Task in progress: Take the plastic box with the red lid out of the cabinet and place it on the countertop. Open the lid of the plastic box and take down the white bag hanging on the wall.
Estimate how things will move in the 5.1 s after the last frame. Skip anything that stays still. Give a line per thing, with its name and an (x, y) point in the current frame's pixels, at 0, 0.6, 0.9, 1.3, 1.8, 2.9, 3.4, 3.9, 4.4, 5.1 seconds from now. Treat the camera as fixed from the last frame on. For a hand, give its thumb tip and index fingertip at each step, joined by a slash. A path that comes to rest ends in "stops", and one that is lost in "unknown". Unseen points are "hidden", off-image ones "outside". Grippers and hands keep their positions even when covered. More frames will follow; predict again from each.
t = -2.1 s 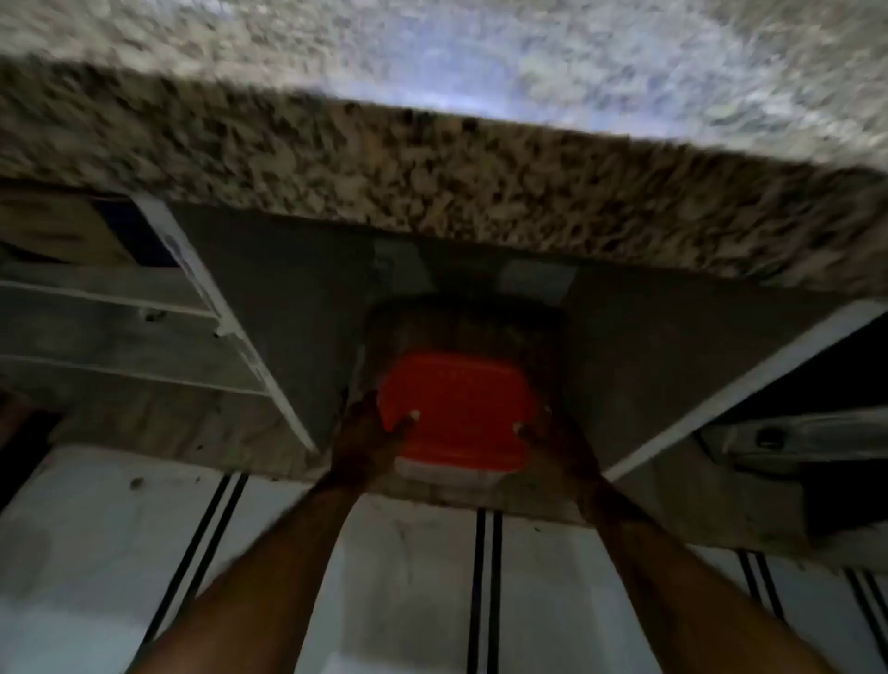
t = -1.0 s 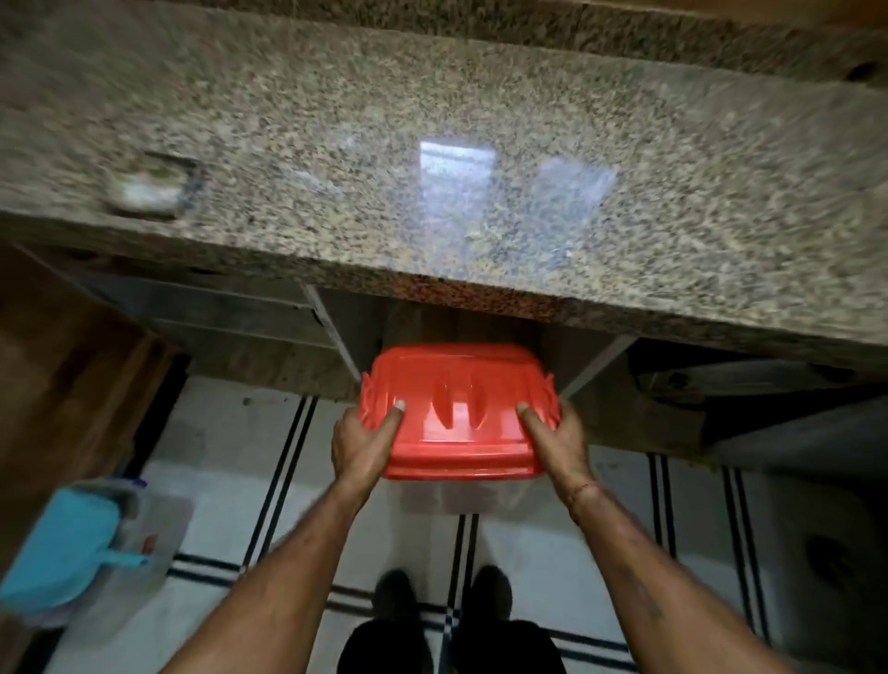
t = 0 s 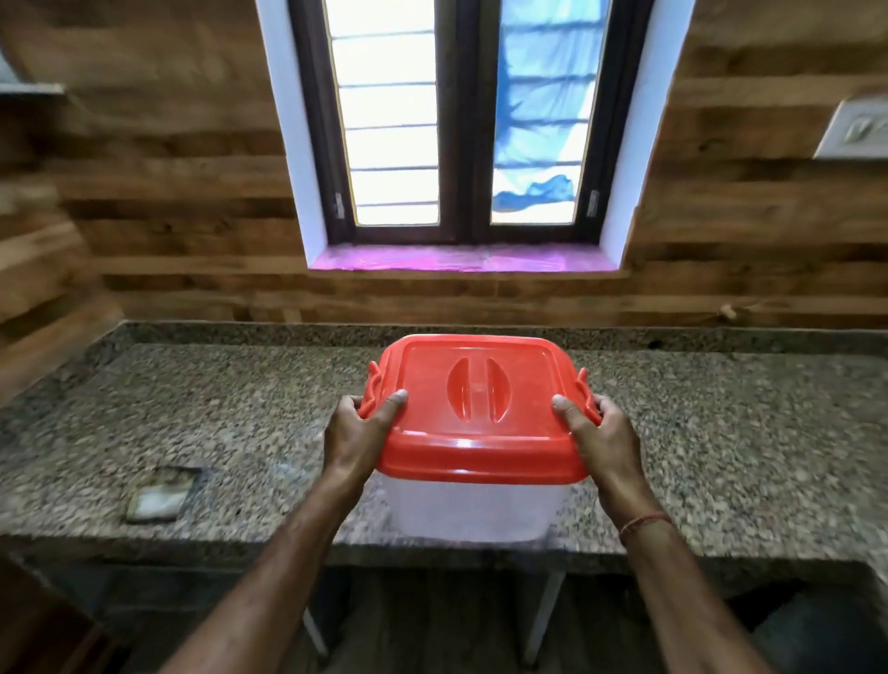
translucent plastic box: (475, 503) (521, 391) (513, 394) (506, 392) (508, 384) (514, 362) (514, 362) (518, 356) (509, 362) (506, 356)
red plastic lid: (479, 403) (503, 364) (501, 369) (502, 368) (503, 366) (498, 347) (598, 316) (668, 407) (631, 437) (625, 424)
left hand: (402, 389)/(379, 399) (450, 336)/(436, 355) (425, 334)/(433, 368) (445, 328)/(426, 337) (453, 330)/(438, 342) (453, 322)/(420, 318) (529, 279)/(502, 284) (591, 347)/(558, 335) (582, 351)/(550, 337) (523, 319)/(491, 312)
right hand: (557, 395)/(573, 391) (559, 339)/(570, 353) (558, 337)/(571, 353) (577, 332)/(566, 365) (571, 321)/(567, 346) (547, 314)/(580, 318) (656, 320)/(663, 316) (727, 401)/(731, 397) (682, 431)/(696, 432) (587, 304)/(590, 303)

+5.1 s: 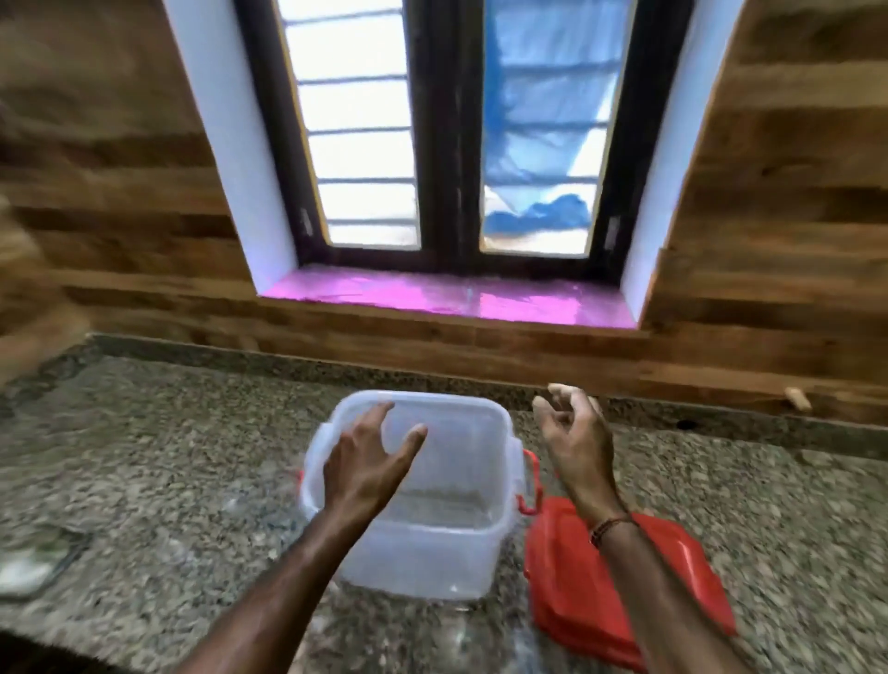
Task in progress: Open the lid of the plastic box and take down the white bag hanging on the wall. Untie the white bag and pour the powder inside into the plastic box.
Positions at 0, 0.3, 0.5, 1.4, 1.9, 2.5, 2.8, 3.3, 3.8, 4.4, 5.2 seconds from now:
white zip bag: hidden outside outside outside outside outside outside (44, 375) (98, 520) (35, 517) (17, 549)
left hand: (424, 426)/(393, 401) (162, 381)/(146, 368) (5, 312)/outside outside outside outside outside outside (69, 495)/(40, 503) (19, 470)/(1, 475) (19, 555)/outside
right hand: (534, 404)/(545, 397) (278, 339)/(298, 335) (129, 285)/(161, 280) outside outside outside outside (162, 293)/(160, 290) (225, 440)/(218, 431) outside/(6, 533) (94, 469)/(104, 483)

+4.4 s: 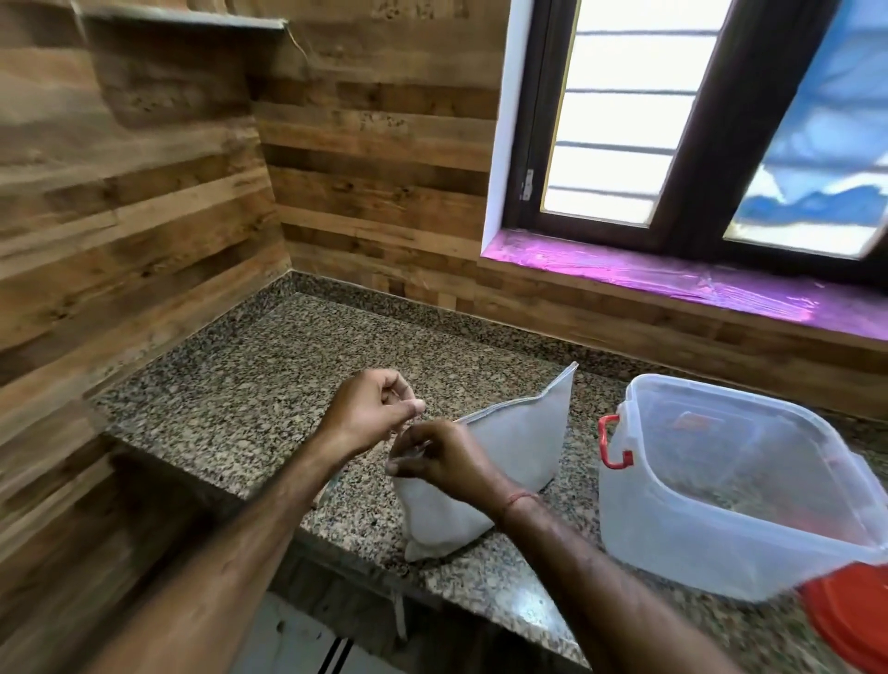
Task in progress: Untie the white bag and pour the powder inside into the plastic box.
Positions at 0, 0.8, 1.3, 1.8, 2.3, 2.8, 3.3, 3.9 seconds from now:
white zip bag: (493, 459) (428, 480) (468, 465) (517, 445) (525, 439) (520, 452) (508, 453) (489, 458)
left hand: (423, 406)/(410, 408) (403, 482)/(371, 493) (484, 447)/(458, 433) (455, 478)/(437, 464) (420, 429)/(405, 461) (422, 486)/(422, 471) (431, 530)/(390, 495) (418, 489)/(399, 477)
right hand: (387, 470)/(396, 460) (458, 415)/(468, 429) (516, 399)/(529, 415) (578, 363)/(588, 372) (560, 348)/(586, 376) (562, 385)/(567, 388) (563, 392)/(564, 391) (530, 394)/(550, 398)

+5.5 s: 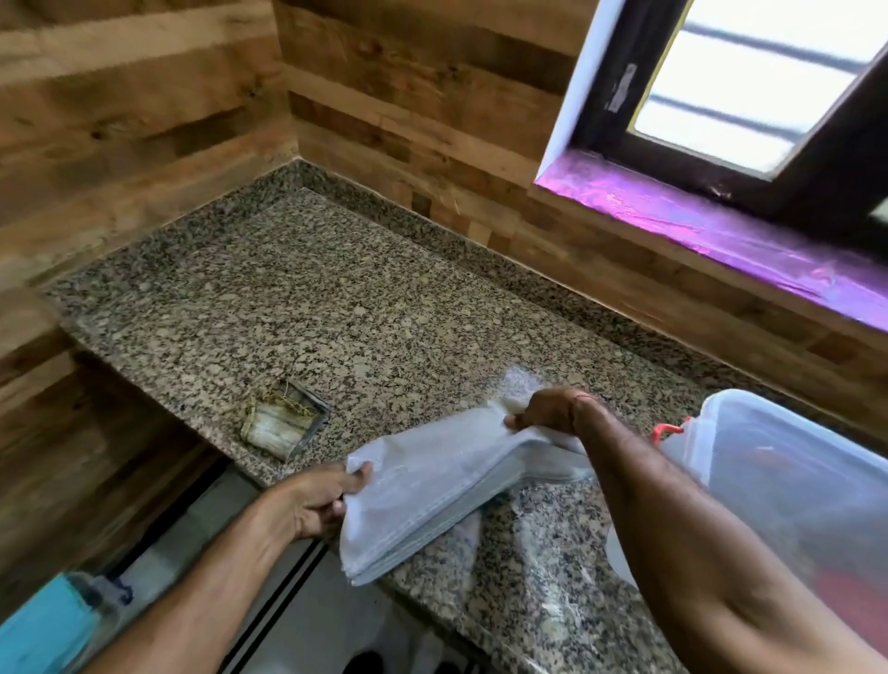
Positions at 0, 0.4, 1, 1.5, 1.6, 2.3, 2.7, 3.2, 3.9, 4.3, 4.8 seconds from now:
white zip bag: (444, 479) (519, 348) outside outside outside outside outside outside (881, 511) (879, 511) (883, 533)
left hand: (379, 475)/(369, 491) (428, 341)/(426, 351) (778, 391)/(781, 424) (822, 437)/(797, 461) (775, 394)/(796, 433) (809, 464)/(794, 428) (797, 441)/(771, 420) (859, 481)/(782, 421) (765, 436)/(737, 407) (798, 420)/(770, 397) (865, 435)/(841, 422)
right hand: (501, 424)/(530, 434) (610, 296)/(625, 326) outside outside outside outside outside outside outside outside outside

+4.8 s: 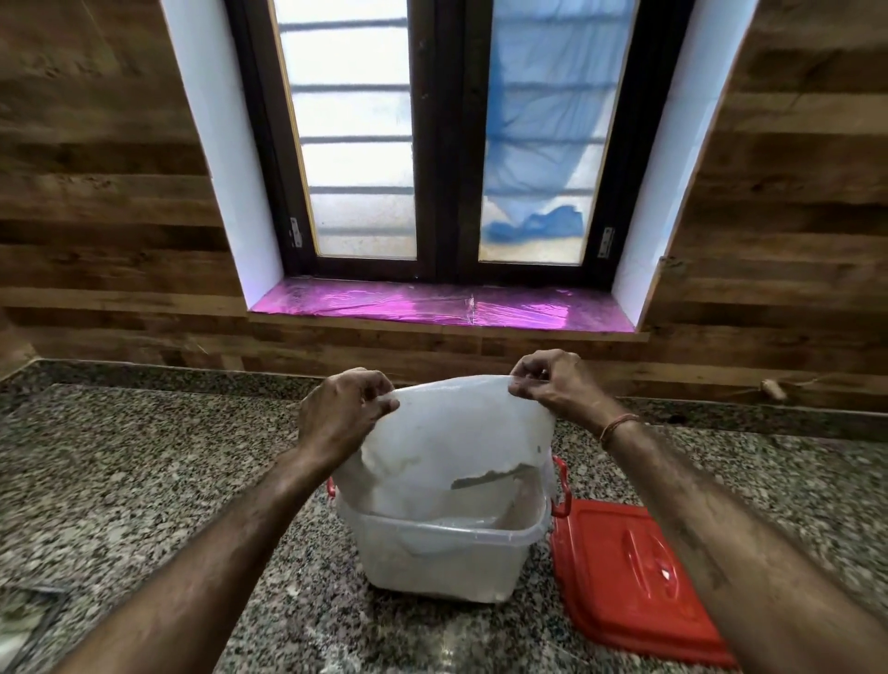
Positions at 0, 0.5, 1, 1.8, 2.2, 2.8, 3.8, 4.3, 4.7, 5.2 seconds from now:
white zip bag: (447, 452) (454, 445) (434, 423) (451, 437) (456, 433) (467, 430) (465, 436) (465, 405) (464, 404) (461, 398)
left hand: (400, 396)/(388, 394) (454, 378)/(436, 382) (414, 356)/(403, 376) (455, 368)/(459, 366) (484, 337)/(476, 345) (485, 331)/(476, 341) (439, 390)/(425, 370) (405, 355)/(352, 286) (408, 421)/(409, 394) (385, 442)/(370, 442)
right hand: (508, 390)/(513, 390) (497, 367)/(499, 366) (513, 423)/(508, 403) (524, 366)/(525, 371) (506, 333)/(514, 317) (535, 333)/(532, 323) (489, 374)/(498, 376) (468, 353)/(469, 357) (476, 345)/(477, 351) (485, 333)/(498, 356)

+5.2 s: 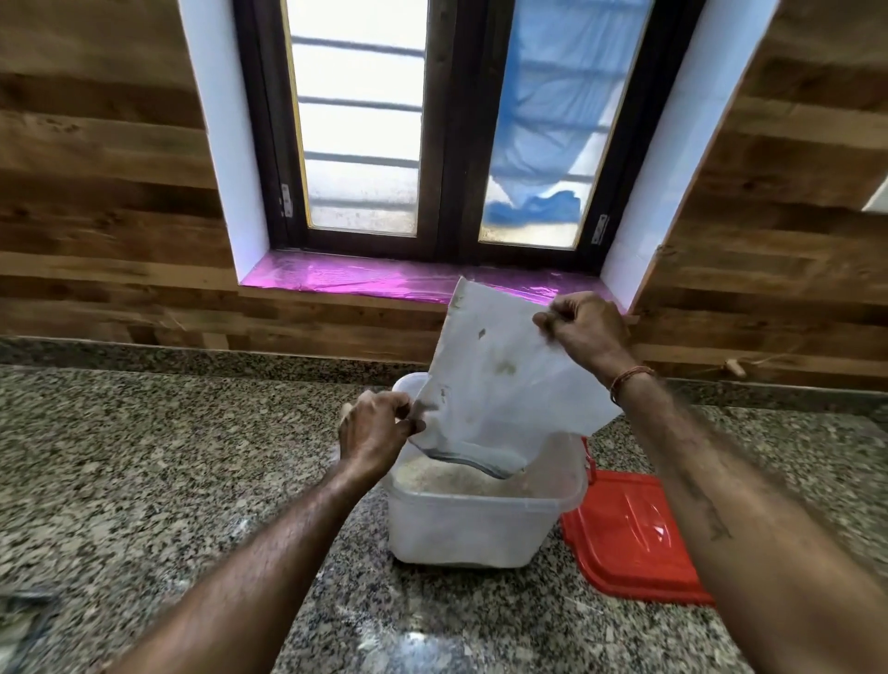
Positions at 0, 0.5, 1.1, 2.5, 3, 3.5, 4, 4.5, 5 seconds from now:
white zip bag: (506, 375) (507, 388) (503, 397) (500, 393) (512, 373) (510, 370) (497, 363) (485, 348) (444, 339)
left hand: (425, 419)/(409, 420) (456, 329)/(404, 288) (443, 378)/(432, 364) (406, 367)/(403, 361) (424, 371)/(408, 360) (413, 360)/(406, 369) (398, 369)/(388, 374) (410, 406)/(402, 396) (343, 356)/(329, 361)
right hand: (533, 313)/(547, 335) (507, 324)/(525, 339) (560, 361)/(579, 354) (597, 319)/(583, 320) (594, 346)/(586, 336) (584, 375)/(576, 374) (567, 396)/(569, 384) (567, 387)/(563, 382) (538, 349)/(543, 357)

